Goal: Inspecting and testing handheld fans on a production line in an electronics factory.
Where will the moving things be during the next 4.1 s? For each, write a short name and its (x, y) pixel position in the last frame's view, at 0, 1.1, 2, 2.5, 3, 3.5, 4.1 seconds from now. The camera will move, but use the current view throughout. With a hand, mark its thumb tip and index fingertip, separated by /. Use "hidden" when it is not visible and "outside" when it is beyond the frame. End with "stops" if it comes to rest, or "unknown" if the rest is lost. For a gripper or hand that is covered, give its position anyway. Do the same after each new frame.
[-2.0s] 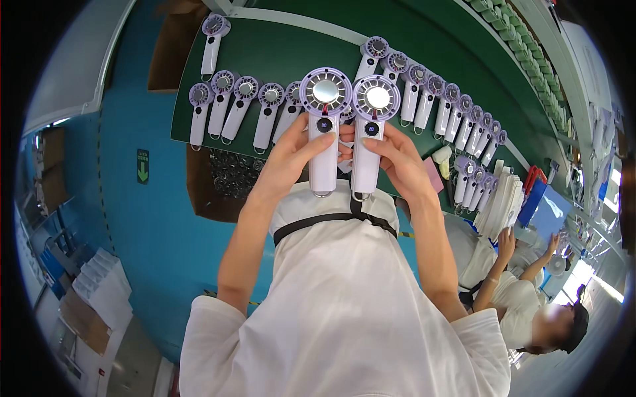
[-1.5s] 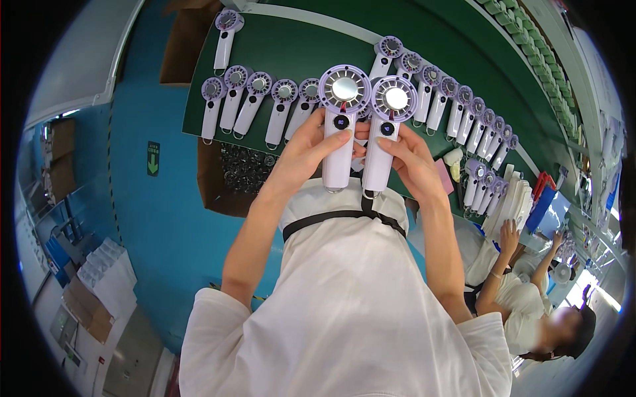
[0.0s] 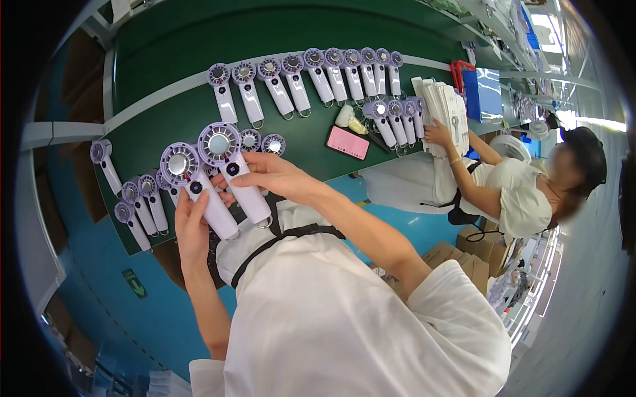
lavender handheld fan: (197, 189) (193, 188) (169, 114) (167, 114) (173, 111) stops
lavender handheld fan: (234, 171) (234, 167) (208, 100) (195, 103) (203, 106) (203, 103) (198, 105)
left hand: (203, 194)/(204, 176) (216, 182)/(215, 166) (182, 113)/(185, 108) (180, 114)/(183, 112) (191, 114)/(180, 115) (193, 117)/(178, 118) (123, 162)/(111, 167)
right hand: (236, 183)/(223, 172) (245, 172)/(235, 163) (210, 105)/(208, 104) (197, 107)/(195, 108) (196, 118)/(207, 110) (200, 121)/(223, 108) (261, 149)/(261, 146)

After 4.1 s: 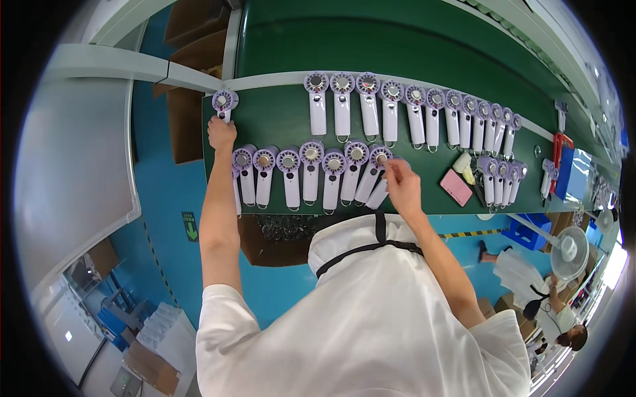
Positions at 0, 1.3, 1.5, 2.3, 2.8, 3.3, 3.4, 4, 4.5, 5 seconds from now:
lavender handheld fan: (224, 115) (372, 214) (378, 217) (372, 216) (369, 221) (368, 221) (367, 216) (368, 220) (370, 216) (353, 228)
left hand: (234, 121)/(218, 121) (380, 207)/(373, 160) (383, 209)/(380, 163) unknown
right hand: (387, 168)/(387, 165) (370, 213)/(364, 201) (372, 219)/(364, 203) (368, 222)/(360, 206) (364, 221)/(355, 204) (364, 221)/(355, 207) (364, 221)/(354, 207) (363, 222)/(353, 204) (360, 220)/(349, 202) (351, 236)/(340, 218)

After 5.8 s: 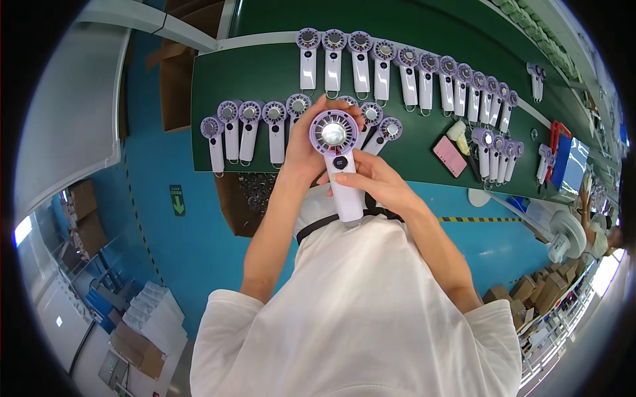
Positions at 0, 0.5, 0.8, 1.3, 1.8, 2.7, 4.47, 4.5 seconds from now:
lavender handheld fan: (340, 163) (346, 152) (344, 153) (353, 149) (368, 150) (413, 142) (444, 154) (447, 155)
left hand: (321, 96)/(346, 105) (336, 140)/(326, 110) (331, 138)/(323, 110) (339, 135)/(325, 113) (349, 94)/(367, 106) (363, 136)/(365, 144) (440, 101)/(449, 115) (445, 101)/(457, 115)
right hand: (337, 175)/(328, 162) (340, 166)/(338, 149) (339, 168)/(337, 147) (343, 162)/(340, 149) (351, 167)/(369, 147) (401, 152)/(423, 148) (431, 172)/(444, 158) (434, 173)/(449, 158)

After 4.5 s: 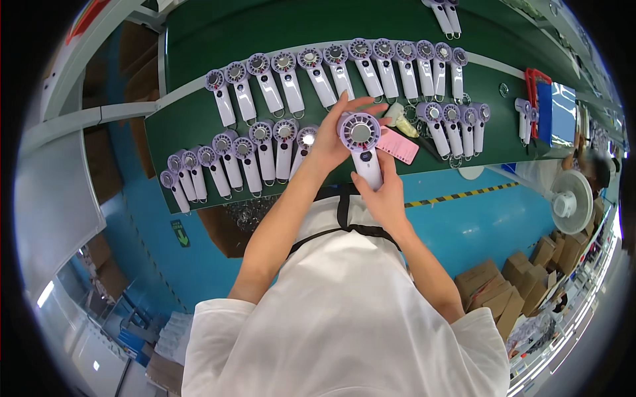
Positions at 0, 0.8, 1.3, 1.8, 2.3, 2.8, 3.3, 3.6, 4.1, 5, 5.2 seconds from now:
lavender handheld fan: (365, 151) (393, 149) (379, 143) (351, 172) (338, 170) (349, 173) (358, 177) (362, 181) (393, 174) (392, 179) (390, 173)
pair of lavender handheld fans: (445, 16) (445, 16) (445, 16) (423, 4) (418, 3) (486, 71) (485, 85) (491, 83) (494, 89) stops
left hand: (342, 94)/(368, 103) (373, 93)/(385, 102) (350, 90)/(362, 98) (315, 124)/(325, 131) (302, 120)/(312, 128) (314, 121)/(325, 128) (323, 125)/(335, 132) (328, 126)/(340, 134) (371, 113)/(382, 125) (338, 130)/(355, 121) (391, 149)/(361, 127)
right hand: (354, 175)/(372, 152) (386, 172)/(384, 159) (395, 143)/(389, 129) (408, 21)/(420, 12) (398, 15)/(411, 12) (472, 80)/(482, 79) (471, 95)/(482, 92) (476, 90)/(489, 83) (403, 187)/(385, 183) (396, 189)/(375, 184) (387, 185)/(374, 173)

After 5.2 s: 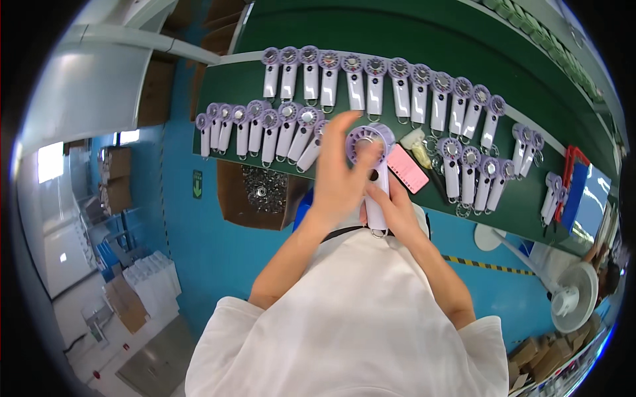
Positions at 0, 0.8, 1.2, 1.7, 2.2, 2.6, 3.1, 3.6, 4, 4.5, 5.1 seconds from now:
lavender handheld fan: (373, 174) (341, 184) (349, 189) (351, 190) (350, 193) (348, 194) (354, 177) (417, 155) (505, 203) (511, 205) (505, 202)
left hand: (374, 145)/(357, 120) (318, 116)/(353, 117) (327, 119)/(364, 125) (329, 118)/(366, 126) (330, 122)/(369, 125) (327, 125)/(368, 128) (339, 121)/(350, 117) (420, 168)/(399, 118) (385, 169)/(382, 149) (333, 169)/(324, 160) (326, 162)/(315, 151)
right hand: (368, 187)/(363, 175) (351, 220)/(365, 174) (367, 202)/(376, 176) (375, 194)/(379, 180) (375, 196)/(378, 183) (372, 196)/(378, 186) (367, 193)/(373, 170) (399, 181)/(420, 159) (496, 197)/(502, 202) (504, 199)/(508, 198) (410, 158)/(412, 152)

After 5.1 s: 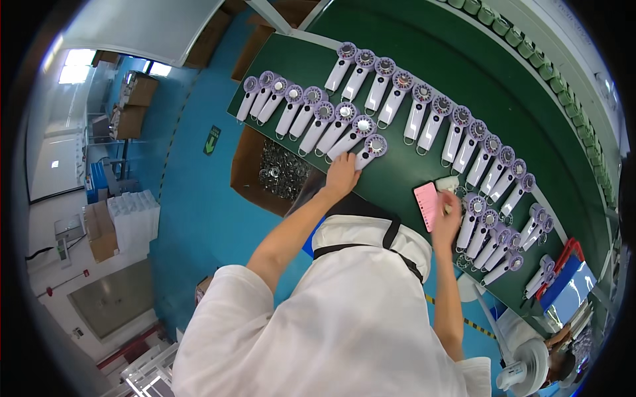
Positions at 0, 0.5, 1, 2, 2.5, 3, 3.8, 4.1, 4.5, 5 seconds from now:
lavender handheld fan: (366, 156) (367, 158) (388, 155) (310, 108) (275, 95) stops
lavender handheld fan: (351, 138) (358, 137) (346, 126) (298, 102) (278, 98) stops
left hand: (359, 171)/(353, 157) (362, 150)/(353, 138) (357, 137)/(358, 138) (308, 121)/(326, 118) (300, 118)/(318, 115) (299, 120)/(316, 118) (297, 119)/(316, 115) stops
right hand: (439, 199)/(443, 194) (369, 161)/(375, 163) (397, 169)/(400, 165) (338, 149)/(344, 139) (331, 143)/(338, 134) (332, 144)/(340, 136) (330, 142)/(340, 134) stops

